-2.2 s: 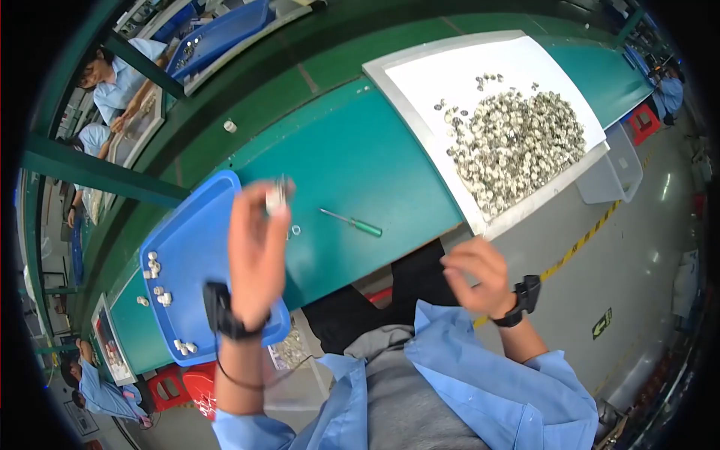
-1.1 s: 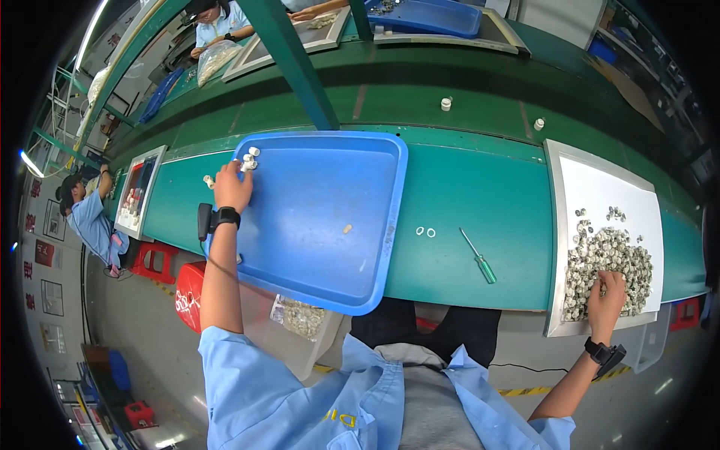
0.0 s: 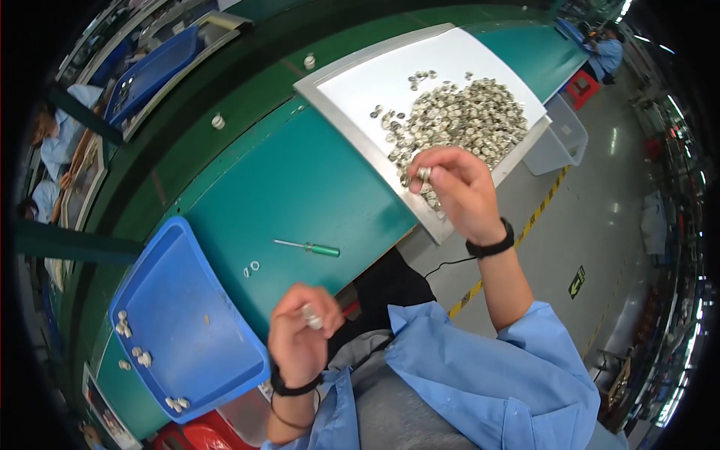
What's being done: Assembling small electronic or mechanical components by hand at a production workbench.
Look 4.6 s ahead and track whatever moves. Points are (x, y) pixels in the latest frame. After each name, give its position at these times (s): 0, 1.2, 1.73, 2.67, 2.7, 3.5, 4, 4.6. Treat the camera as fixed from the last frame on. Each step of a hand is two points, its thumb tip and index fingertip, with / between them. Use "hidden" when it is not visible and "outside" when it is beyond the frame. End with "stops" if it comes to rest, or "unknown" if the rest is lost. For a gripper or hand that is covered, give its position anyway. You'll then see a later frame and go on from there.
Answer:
white cylindrical housing: (312, 318) (332, 333) (334, 332) (333, 324) (335, 328) (349, 349) (352, 333) (352, 315)
small metal contact insert: (424, 174) (352, 297) (351, 302) (356, 313) (355, 315) (363, 343) (360, 322) (348, 302)
left hand: (298, 307)/(313, 311) (357, 304)/(346, 281) (357, 314)/(340, 277) (345, 327)/(334, 302) (347, 330)/(335, 306) (373, 347)/(357, 334) (372, 327)/(351, 325) (352, 330)/(349, 317)
right hand: (434, 175)/(422, 164) (370, 301)/(369, 291) (368, 301)/(362, 289) (362, 320)/(363, 301) (361, 324)/(362, 304) (368, 351)/(365, 336) (370, 335)/(365, 314) (358, 314)/(355, 294)

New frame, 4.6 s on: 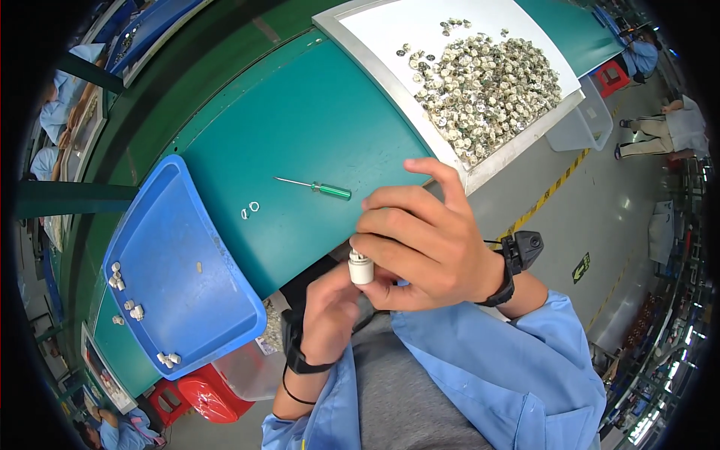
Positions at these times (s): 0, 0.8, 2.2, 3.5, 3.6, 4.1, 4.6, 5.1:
white cylindrical housing: (361, 270) (356, 268) (364, 238) outside outside outside hidden hidden
small metal contact insert: (358, 254) (345, 258) (349, 232) hidden hidden hidden hidden hidden
small metal contact insert: hidden hidden hidden hidden hidden (432, 113) (364, 153) (296, 218)
left hand: (360, 288)/(356, 272) (330, 264)/(375, 249) (343, 238)/(373, 221) (116, 254)/(115, 254) (122, 288)/(120, 289) (122, 252)/(119, 254) (125, 257)/(119, 257) (204, 271)/(217, 263)
right hand: (368, 269)/(368, 245) (362, 269)/(364, 246) (372, 250)/(373, 235) (500, 98)/(498, 96) (499, 97)/(496, 97) (447, 114)/(445, 115) (375, 143)/(376, 144) (310, 213)/(312, 202)

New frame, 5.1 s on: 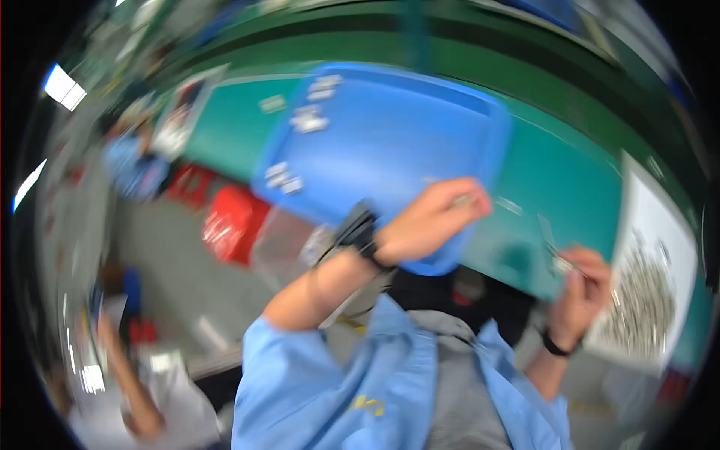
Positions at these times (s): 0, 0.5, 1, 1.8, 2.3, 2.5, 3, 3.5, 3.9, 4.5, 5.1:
white cylindrical housing: (462, 201) (527, 300) (539, 298) (521, 317) (529, 292) (527, 304) (532, 326) (533, 340) (531, 343) (531, 332) (523, 330)
small metal contact insert: (561, 264) (545, 313) (551, 315) (547, 323) (563, 312) (556, 311) (546, 327) (544, 338) (543, 343) (544, 329) (539, 329)
left hand: (481, 203)/(486, 210) (537, 308)/(544, 302) (545, 304)/(542, 305) (534, 328)/(541, 314) (528, 312)/(546, 281) (522, 315)/(546, 285) (529, 337)/(548, 315) (525, 343)/(551, 324) (525, 349)/(550, 329) (530, 340)/(549, 321) (527, 343)/(538, 319)
right hand: (571, 273)/(579, 271) (549, 320)/(571, 324) (550, 321)/(567, 327) (553, 330)/(571, 331) (560, 319)/(576, 319) (556, 318)/(569, 319) (550, 335)/(558, 334) (546, 341)/(555, 342) (545, 344)/(555, 348) (545, 333)/(555, 330) (540, 345)/(544, 331)

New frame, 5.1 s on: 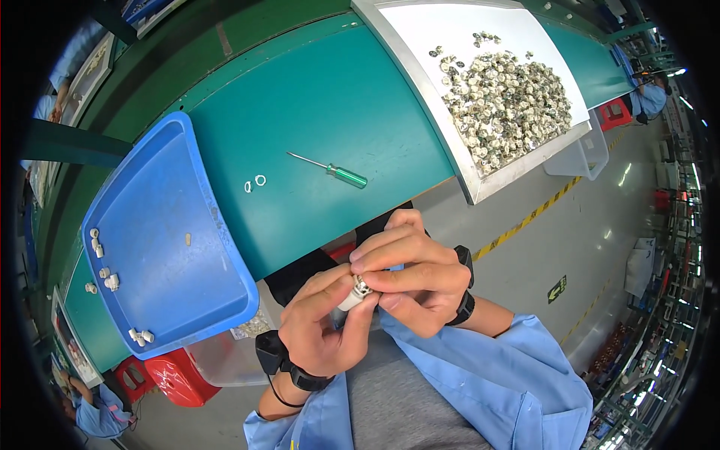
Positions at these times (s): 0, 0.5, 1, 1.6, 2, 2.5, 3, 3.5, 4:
white cylindrical housing: (351, 299) (361, 317) (364, 327) (373, 333) (370, 330) (362, 296) (366, 291) (354, 288) (344, 280)
small metal contact insert: (361, 287) (375, 305) (377, 314) (384, 324) (380, 319) (368, 284) (371, 282) (372, 276) hidden
left hand: (378, 296)/(348, 281) (393, 313)/(362, 285) (396, 325)/(360, 297) (400, 331)/(369, 306) (399, 330)/(365, 305) (388, 304)/(349, 277) (388, 294)/(387, 292) (374, 295)/(396, 267) (369, 284)/(387, 257)
right hand: (385, 294)/(368, 285) (383, 304)/(375, 290) (384, 318)/(378, 302) (390, 321)/(384, 307) (388, 317)/(384, 306) (366, 298)/(362, 269) (363, 294)/(362, 264) (379, 285)/(374, 262) (383, 275)/(381, 264)

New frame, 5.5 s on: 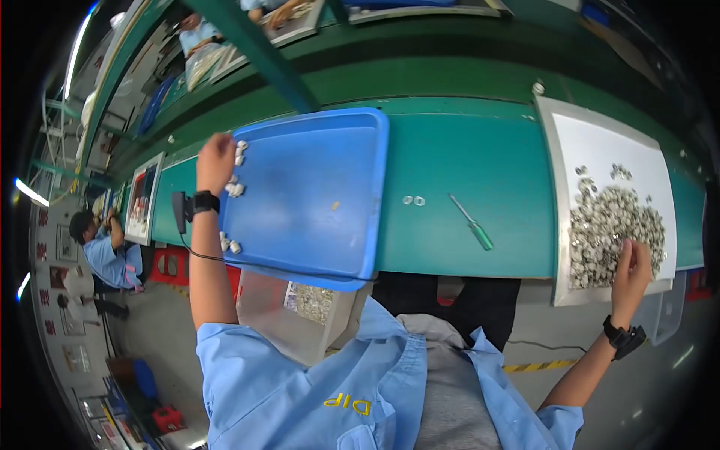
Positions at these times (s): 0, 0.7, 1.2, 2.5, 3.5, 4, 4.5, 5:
white cylindrical housing: hidden hidden (463, 275) hidden (471, 308) (455, 300) stops
small metal contact insert: hidden (492, 219) (551, 298) (490, 336) (492, 314) (490, 307) (472, 301) (470, 300)
left hand: (241, 140)/(237, 134) (244, 156)/(238, 153) (462, 278)/(465, 265) (483, 326)/(492, 329) (479, 316)/(485, 314) (461, 305)/(475, 275) (458, 299)/(470, 284) (461, 302)/(467, 289)
right hand: (627, 247)/(627, 241) (499, 230)/(502, 207) (554, 308)/(561, 306) (491, 350)/(498, 327) (496, 320)/(498, 307) (493, 312)/(496, 303) (477, 303)/(480, 299) (475, 302)/(478, 298)

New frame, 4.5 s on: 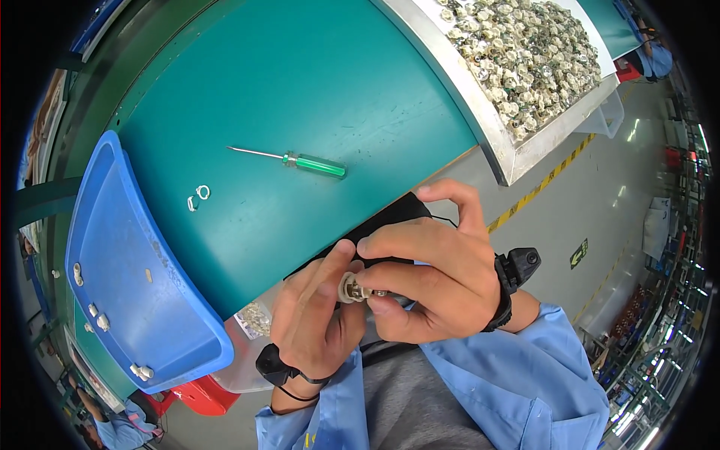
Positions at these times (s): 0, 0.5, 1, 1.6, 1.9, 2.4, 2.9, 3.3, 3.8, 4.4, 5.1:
white cylindrical housing: (348, 288) (347, 288) (378, 305) (365, 309) (358, 311) (372, 298) (380, 312) (377, 305) (369, 299) (361, 277) (341, 268)
small metal contact insert: (360, 289) (358, 284) (386, 296) (387, 308) (382, 299) (367, 284) (378, 303) (371, 291) (363, 279) (355, 267) (333, 259)
left hand: (350, 274)/(343, 252) (357, 275)/(345, 263) (388, 301)/(376, 287) (383, 303)/(383, 308) (385, 303)/(377, 301) (381, 318)/(352, 288) (390, 322)/(407, 304) (395, 307)/(398, 292) (375, 304)/(395, 284) (344, 281)/(385, 274) (324, 273)/(363, 266)
right hand: (372, 287)/(371, 277) (369, 281)/(369, 272) (390, 295)/(388, 277) (396, 300)/(391, 292) (391, 292)/(385, 288) (365, 289)/(364, 256) (372, 307)/(369, 291) (378, 297)/(379, 281) (375, 291)/(375, 278) (358, 278)/(353, 251) (345, 277)/(341, 249)

